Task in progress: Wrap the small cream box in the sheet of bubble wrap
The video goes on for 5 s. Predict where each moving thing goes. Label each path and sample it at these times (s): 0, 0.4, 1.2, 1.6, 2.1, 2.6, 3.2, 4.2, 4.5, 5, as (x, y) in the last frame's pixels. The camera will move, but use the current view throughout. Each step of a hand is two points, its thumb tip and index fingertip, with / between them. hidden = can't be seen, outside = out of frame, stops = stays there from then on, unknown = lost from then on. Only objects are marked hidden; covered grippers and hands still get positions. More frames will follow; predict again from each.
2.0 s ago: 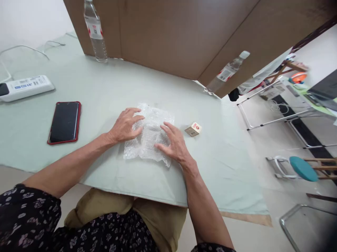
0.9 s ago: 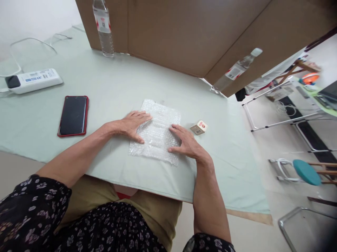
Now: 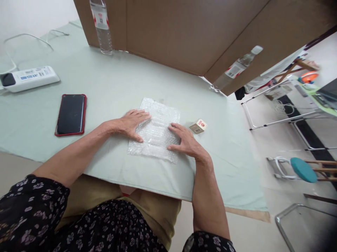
small cream box: (199, 127) (199, 127) (199, 127) (198, 127) (169, 126) (159, 129) stops
right hand: (166, 147)/(166, 127) (167, 145)/(167, 128) (177, 131)/(177, 124) (196, 131)/(205, 121) (169, 132)/(174, 118) (160, 137)/(162, 121) stops

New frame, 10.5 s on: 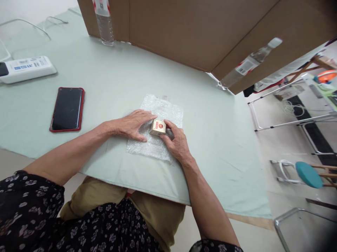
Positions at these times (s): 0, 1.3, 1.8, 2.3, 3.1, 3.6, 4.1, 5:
sheet of bubble wrap: (156, 129) (156, 129) (156, 129) (157, 127) (160, 116) (161, 119) (161, 119) (163, 121)
left hand: (147, 142)/(157, 118) (147, 142)/(158, 118) (148, 133)/(157, 118) (154, 131)/(164, 120) (157, 127)/(157, 122) (154, 126)/(152, 128) stops
right hand: (161, 135)/(162, 120) (163, 135)/(166, 118) (159, 159)/(158, 151) (158, 150)/(153, 150) (164, 124)/(165, 127) (162, 126)/(163, 129) (162, 126)/(163, 130) (163, 130)/(168, 134)

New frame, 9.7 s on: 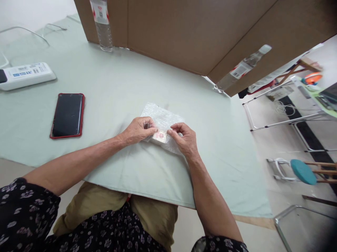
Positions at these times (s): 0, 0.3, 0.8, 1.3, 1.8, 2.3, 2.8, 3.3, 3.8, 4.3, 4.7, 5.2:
sheet of bubble wrap: (162, 127) (163, 128) (161, 126) (160, 124) (156, 121) (161, 122) (163, 123) (163, 123) (163, 122) (170, 123) (174, 124) (174, 131)
left hand: (158, 130)/(153, 131) (157, 130)/(152, 131) (157, 130)/(153, 130) (153, 127)/(154, 124) (144, 124)/(147, 118) (139, 135)/(133, 134) (145, 137)/(138, 136) (149, 128)/(137, 122) (146, 130)/(145, 129) (157, 129)/(154, 126) (158, 136)/(161, 136) (159, 136)/(168, 134)
right hand: (168, 130)/(171, 129) (176, 125)/(178, 125) (169, 135)/(165, 132) (158, 141)/(154, 133) (155, 139)/(154, 134) (154, 139)/(153, 133) (155, 140)/(153, 132) (155, 140)/(153, 132) (154, 141)/(152, 132) (154, 142)/(154, 135) (165, 143)/(161, 143) (188, 144)/(187, 143)

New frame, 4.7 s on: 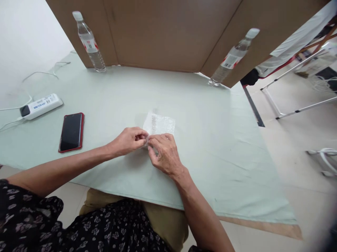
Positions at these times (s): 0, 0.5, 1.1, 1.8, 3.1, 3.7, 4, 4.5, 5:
sheet of bubble wrap: (158, 128) (159, 134) (160, 133) (152, 128) (152, 129) (154, 132) (153, 136) (149, 147) (148, 145)
left hand: (144, 141)/(148, 140) (146, 141)/(153, 138) (149, 141)/(154, 139) (150, 141)/(154, 129) (150, 140)/(156, 138) (150, 141)/(154, 137) (148, 140)/(148, 133) (150, 145)/(148, 139) (150, 144)/(147, 140)
right hand: (151, 147)/(147, 147) (176, 146)/(178, 144) (165, 143)/(177, 132) (150, 139)/(162, 122) (165, 128)/(168, 122) (153, 127)/(155, 130) (153, 133)/(151, 134) (157, 145)/(147, 139) (152, 147)/(145, 138)

